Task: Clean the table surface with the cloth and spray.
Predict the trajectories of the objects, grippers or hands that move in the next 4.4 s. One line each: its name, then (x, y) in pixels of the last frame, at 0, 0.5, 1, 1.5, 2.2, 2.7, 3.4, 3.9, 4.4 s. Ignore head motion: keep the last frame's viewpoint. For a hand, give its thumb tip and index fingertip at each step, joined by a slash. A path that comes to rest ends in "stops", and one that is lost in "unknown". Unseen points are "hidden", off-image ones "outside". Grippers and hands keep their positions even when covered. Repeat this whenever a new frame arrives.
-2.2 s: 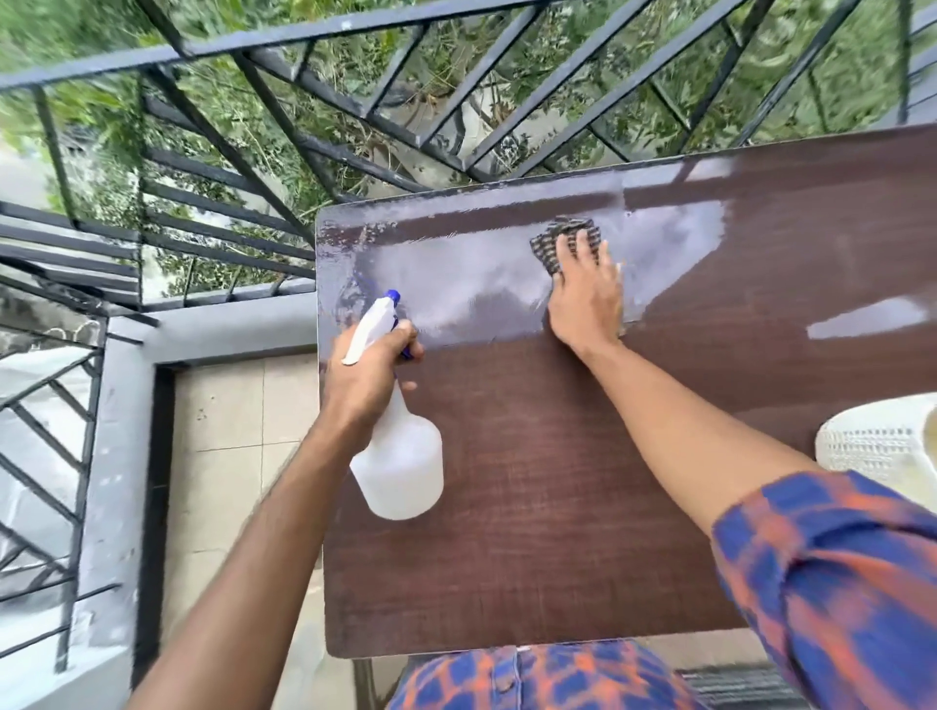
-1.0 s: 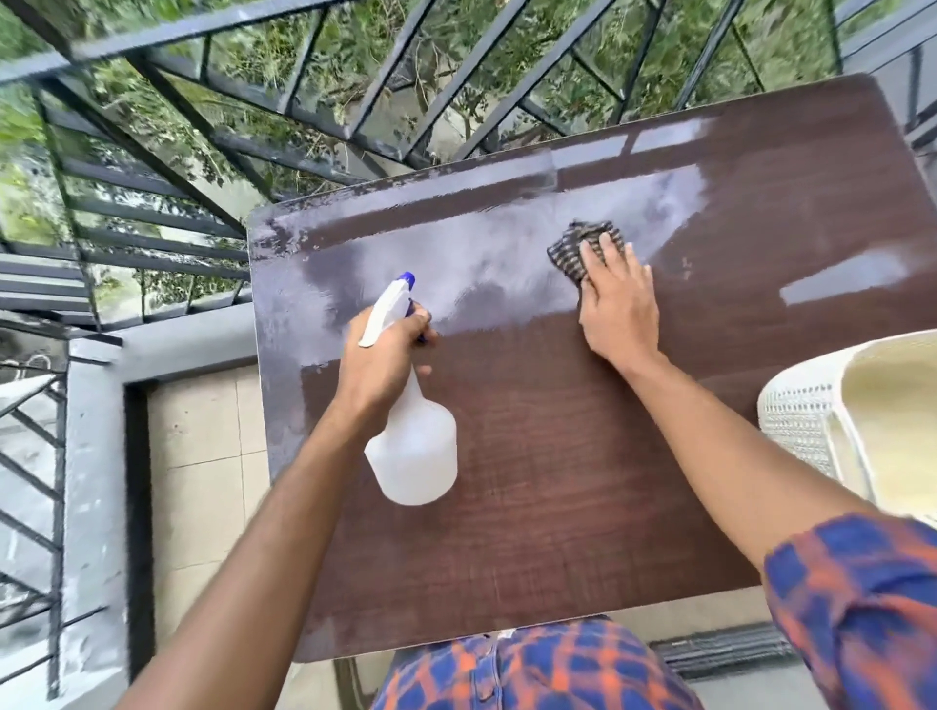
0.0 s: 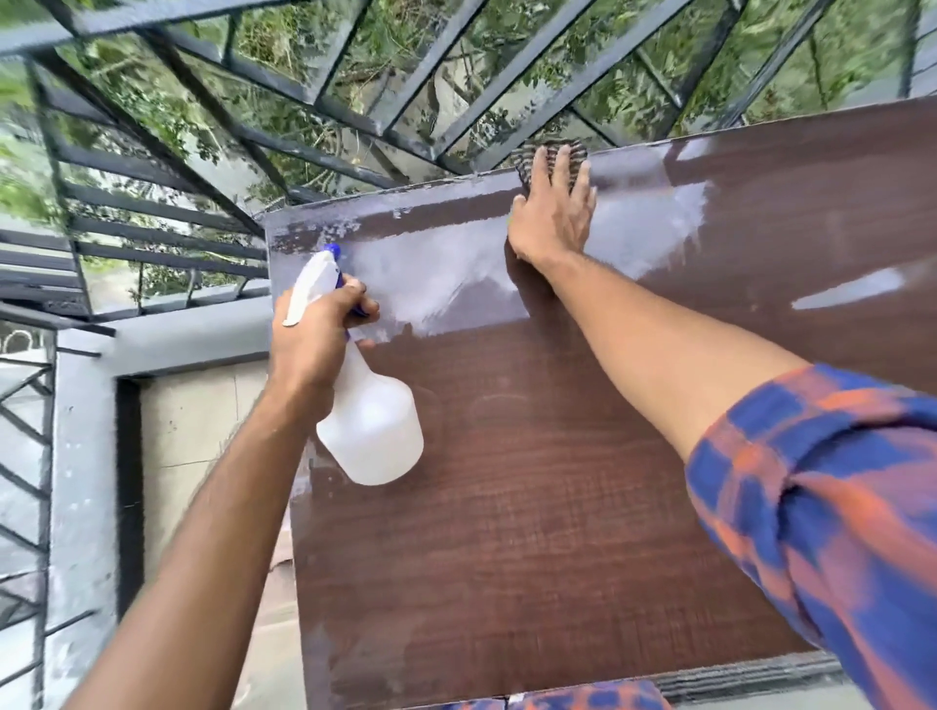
white spray bottle with blue nozzle: (360, 395) (201, 467) (204, 479) (192, 505) (170, 557) (182, 572) (188, 613) (225, 643) (351, 692)
dark checked cloth: (549, 161) (258, 247) (353, 278) (546, 265) (354, 432) (491, 329) (462, 436) (383, 417) (618, 355)
left hand: (355, 281)/(359, 286) (180, 359)/(180, 360) (194, 368)/(198, 372) (190, 390)/(184, 399) (160, 443)/(158, 443) (178, 456)/(176, 459) (193, 500)/(192, 499) (231, 519)/(226, 534) (340, 556)/(345, 570)
right hand: (522, 200)/(547, 150) (270, 292)/(245, 243) (383, 314)/(361, 273) (526, 305)/(554, 264) (395, 462)/(360, 424) (483, 380)/(496, 322) (504, 481)/(472, 437) (421, 473)/(390, 412) (640, 416)/(625, 358)

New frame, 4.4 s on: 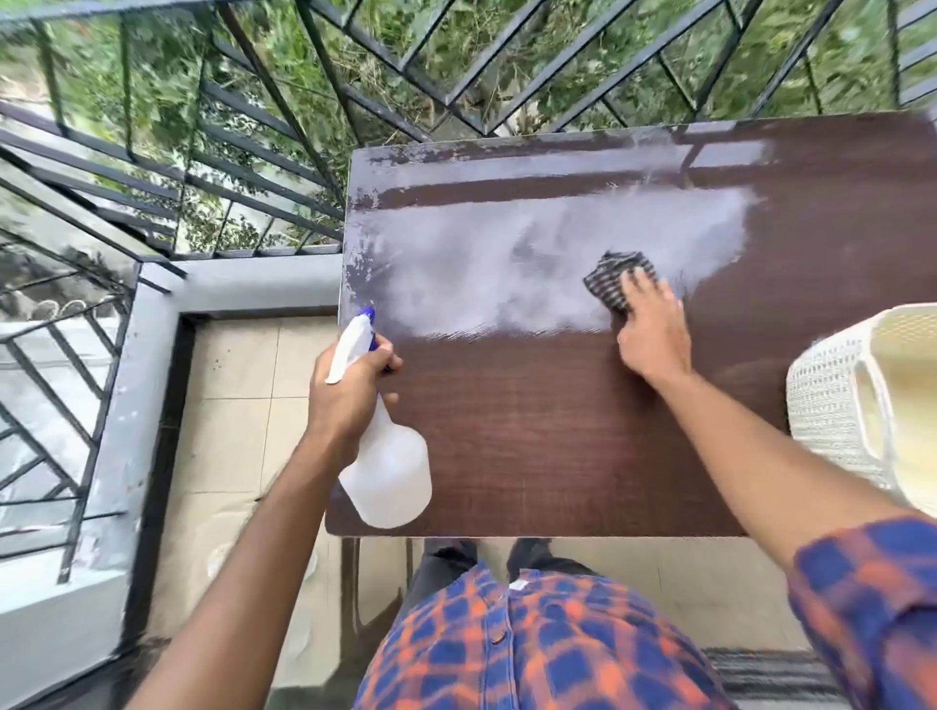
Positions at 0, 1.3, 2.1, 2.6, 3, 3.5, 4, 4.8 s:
white spray bottle with blue nozzle: (381, 442) (257, 585) (257, 581) (297, 564) (291, 547) (299, 462) (322, 324) (408, 255)
dark checked cloth: (618, 280) (391, 446) (412, 507) (472, 477) (413, 388) (419, 412) (350, 201) (662, 147)
left hand: (387, 346)/(391, 348) (257, 490)/(257, 493) (270, 486)/(270, 488) (317, 472)/(318, 474) (312, 453)/(311, 457) (308, 379)/(307, 379) (313, 243)/(309, 242) (415, 175)/(411, 172)
right hand: (630, 330)/(624, 286) (445, 466)/(403, 449) (471, 541)/(422, 510) (503, 548)/(479, 489) (456, 434)/(422, 393) (461, 459)/(427, 421) (390, 229)/(353, 201) (655, 192)/(671, 150)

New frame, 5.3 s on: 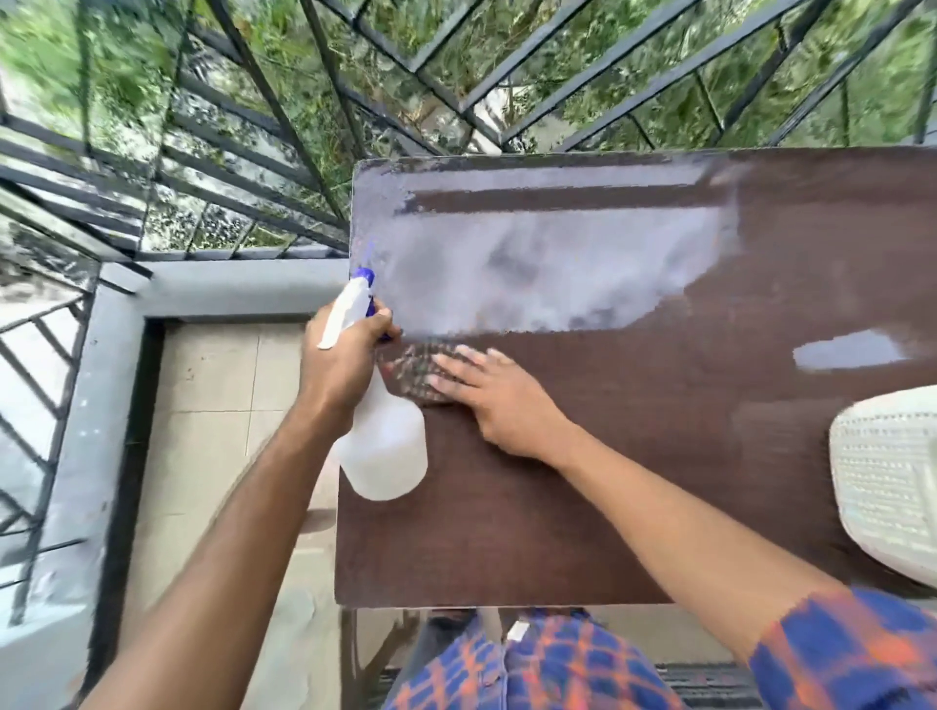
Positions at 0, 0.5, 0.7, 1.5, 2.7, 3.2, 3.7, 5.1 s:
white spray bottle with blue nozzle: (378, 417) (323, 567) (280, 635) (376, 654) (684, 704) (890, 629) outside outside
dark checked cloth: (423, 372) (574, 424) (352, 507) (680, 551) (721, 592) outside outside outside
left hand: (388, 314)/(391, 320) (339, 453)/(339, 459) (303, 517)/(302, 525) (404, 539)/(408, 543) (681, 572)/(694, 588) outside outside (797, 519)/(800, 505)
right hand: (479, 405)/(436, 378) (571, 491)/(572, 433) (391, 577)/(354, 529) (718, 630)/(687, 560) (732, 619)/(709, 575) outside outside outside

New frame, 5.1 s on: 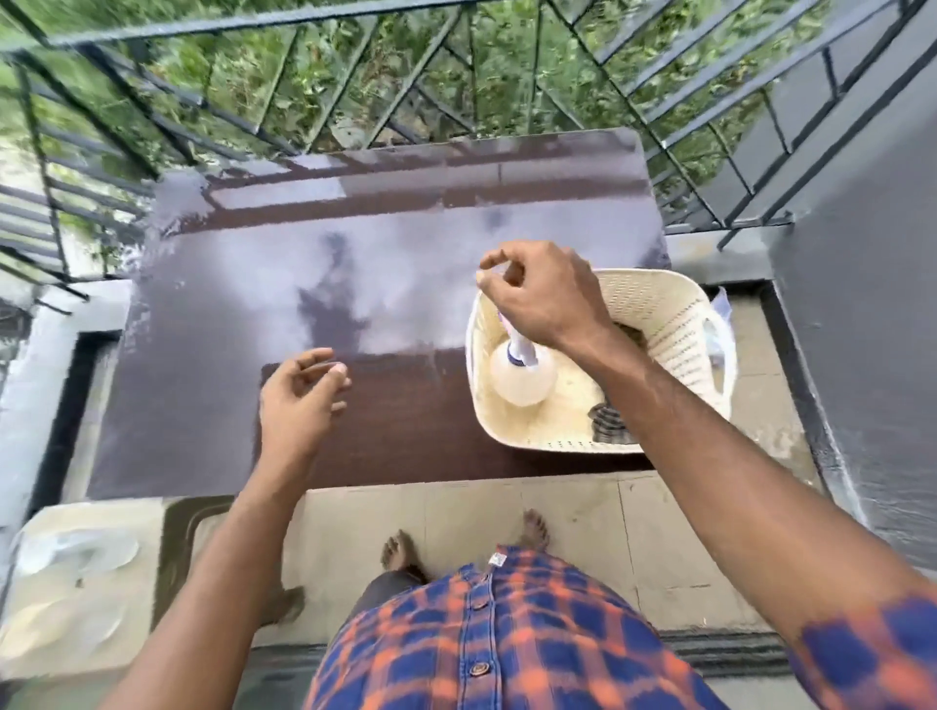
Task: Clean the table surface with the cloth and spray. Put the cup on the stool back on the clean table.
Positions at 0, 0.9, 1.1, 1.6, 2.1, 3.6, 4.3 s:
clear drinking glass: (85, 624) hidden hidden (58, 628) (28, 636) (190, 193) (189, 195)
clear drinking glass: (97, 550) hidden hidden (67, 559) (44, 552) (261, 179) (261, 180)
left hand: (339, 368)/(333, 355) (44, 486)/(31, 480) (16, 557)/(6, 551) (80, 627)/(25, 630) (45, 624)/outside (199, 201)/(175, 158) (137, 281)/(119, 265)
right hand: (480, 271)/(482, 266) (68, 423)/(105, 410) (5, 514)/(29, 504) (67, 601)/(44, 543) (41, 579)/(24, 531) (235, 187)/(260, 137) (277, 243)/(289, 246)

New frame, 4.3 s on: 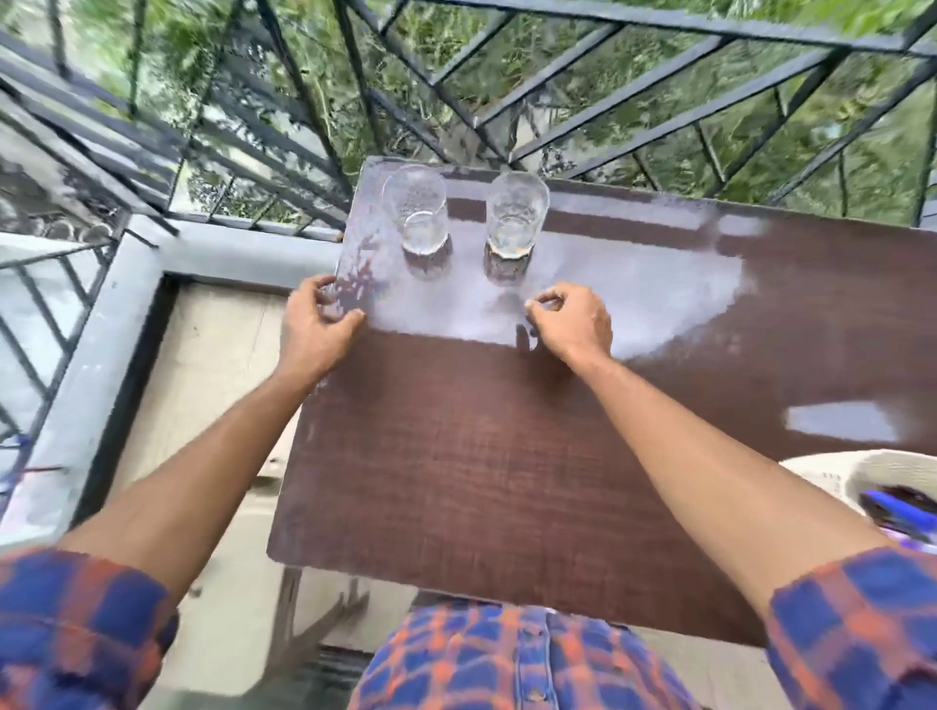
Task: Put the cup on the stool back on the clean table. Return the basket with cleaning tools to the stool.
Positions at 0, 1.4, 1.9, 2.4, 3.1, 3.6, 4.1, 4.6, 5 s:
cream plastic basket: (867, 490) (867, 490) (867, 490) (867, 490) (867, 490) (867, 490) (867, 490) (867, 490) (904, 553)
small cream cup: hidden (141, 643) (47, 613) (282, 354) (600, 237) stops
small white mug: hidden (166, 562) (102, 531) (408, 305) (685, 231) stops
left hand: (361, 315)/(335, 286) (178, 637)/(113, 644) (89, 609)/(27, 596) (310, 378)/(274, 326) (618, 257)/(588, 206) (598, 288)/(560, 234) (554, 434)/(568, 426) (784, 596)/(738, 531) (868, 602)/(806, 524)
right hand: (531, 302)/(535, 303) (183, 591)/(148, 550) (94, 561)/(93, 515) (381, 323)/(403, 280) (659, 243)/(698, 206) (648, 257)/(711, 211) (662, 383)/(663, 386) (924, 666)/(935, 680) outside

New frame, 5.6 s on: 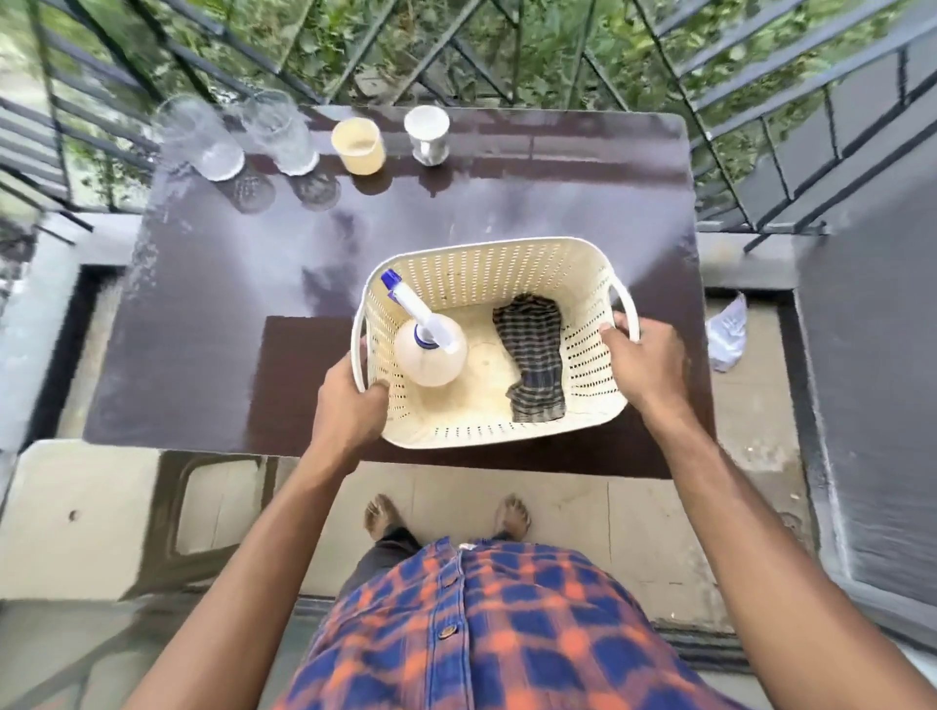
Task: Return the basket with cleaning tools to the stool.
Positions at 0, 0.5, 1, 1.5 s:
white spray bottle with blue nozzle: (427, 341) (42, 406) outside outside
dark checked cloth: (531, 356) (191, 367) outside (11, 491)
cream plastic basket: (490, 344) (170, 376) outside (26, 521)
left hand: (377, 391)/(399, 352) (35, 470)/(30, 434) outside outside
right hand: (602, 322)/(603, 329) (231, 310)/(242, 333) outside outside

